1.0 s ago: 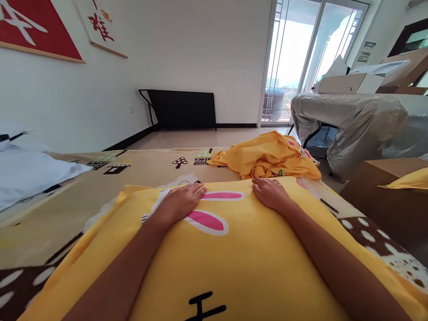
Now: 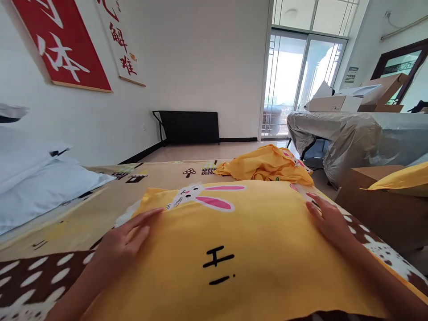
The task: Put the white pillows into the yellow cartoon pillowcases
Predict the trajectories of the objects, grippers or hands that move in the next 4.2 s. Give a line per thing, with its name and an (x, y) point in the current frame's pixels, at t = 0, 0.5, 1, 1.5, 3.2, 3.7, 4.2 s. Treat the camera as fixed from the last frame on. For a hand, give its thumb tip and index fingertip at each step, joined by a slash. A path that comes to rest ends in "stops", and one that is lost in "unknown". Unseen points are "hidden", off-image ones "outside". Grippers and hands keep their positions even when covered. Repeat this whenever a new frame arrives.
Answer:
pillow in yellow rabbit pillowcase: (234, 250) (232, 251) (230, 257) (234, 248) (231, 237) (231, 242) (229, 236)
left hand: (155, 227)/(164, 216) (201, 260)/(216, 236) unknown
right hand: (306, 205)/(303, 197) (277, 241)/(265, 225) (359, 280)/(346, 254) (296, 236)/(287, 222) (274, 186)/(273, 193) (279, 183)/(279, 192) (290, 182)/(292, 190)

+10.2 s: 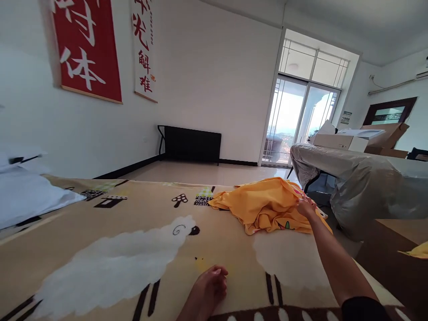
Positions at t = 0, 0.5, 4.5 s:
yellow rabbit pillowcase with zipper: (267, 205) (270, 206) outside
left hand: (224, 271)/(224, 276) (224, 271)/(225, 276) (218, 287)/(208, 269)
right hand: (297, 202)/(296, 198) (299, 193)/(294, 191) unknown

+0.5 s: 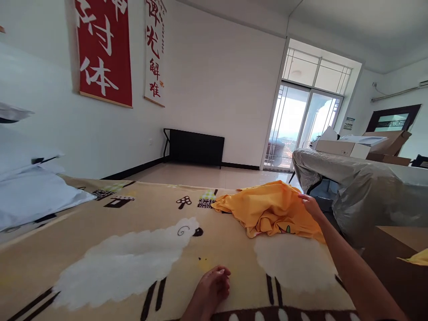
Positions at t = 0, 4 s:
yellow rabbit pillowcase with zipper: (271, 210) outside
left hand: (227, 270)/(227, 275) (221, 284)/(212, 267)

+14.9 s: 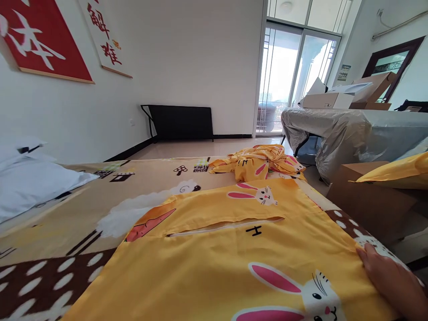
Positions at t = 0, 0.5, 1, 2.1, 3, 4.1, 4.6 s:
yellow rabbit pillowcase with zipper: (231, 254) (232, 255) (231, 256) (230, 248) (230, 235) (230, 234) (231, 225)
right hand: (359, 251)/(365, 263) (354, 244)/(357, 255) (302, 247)/(300, 227) (289, 226)/(288, 211) (279, 190)/(279, 184) (281, 190)/(281, 183) (243, 183)/(244, 178)

